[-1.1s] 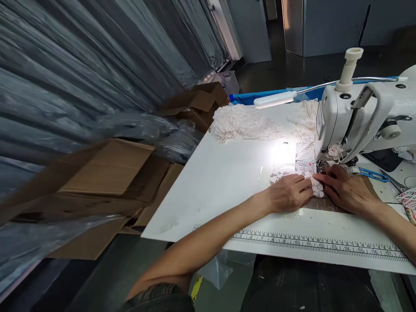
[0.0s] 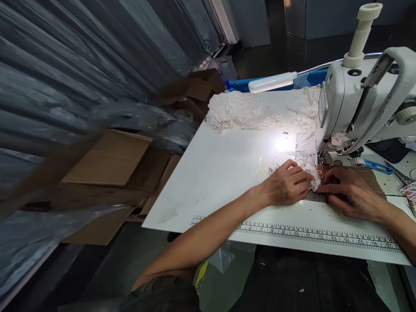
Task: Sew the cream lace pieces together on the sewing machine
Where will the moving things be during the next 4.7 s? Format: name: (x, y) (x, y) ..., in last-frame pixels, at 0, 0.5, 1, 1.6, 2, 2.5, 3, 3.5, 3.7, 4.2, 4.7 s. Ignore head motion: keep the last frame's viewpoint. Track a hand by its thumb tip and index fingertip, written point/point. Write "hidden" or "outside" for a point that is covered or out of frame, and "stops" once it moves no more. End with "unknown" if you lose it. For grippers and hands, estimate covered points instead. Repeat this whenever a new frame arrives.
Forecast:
left hand: (311, 185)/(309, 186) (311, 187)/(309, 186) (310, 185)/(309, 187) (309, 182)/(307, 187) (309, 182)/(306, 185) (309, 182)/(305, 186) (310, 183)/(308, 183) (311, 184)/(309, 184) (313, 187)/(310, 185) (312, 180)/(309, 171) (311, 180)/(309, 170)
right hand: (328, 193)/(312, 192) (327, 194)/(312, 194) (326, 182)/(312, 174) (326, 182)/(311, 173) (323, 179)/(315, 170) (326, 181)/(311, 174) (331, 179)/(317, 169) (332, 182)/(315, 176) (329, 188)/(312, 185) stops

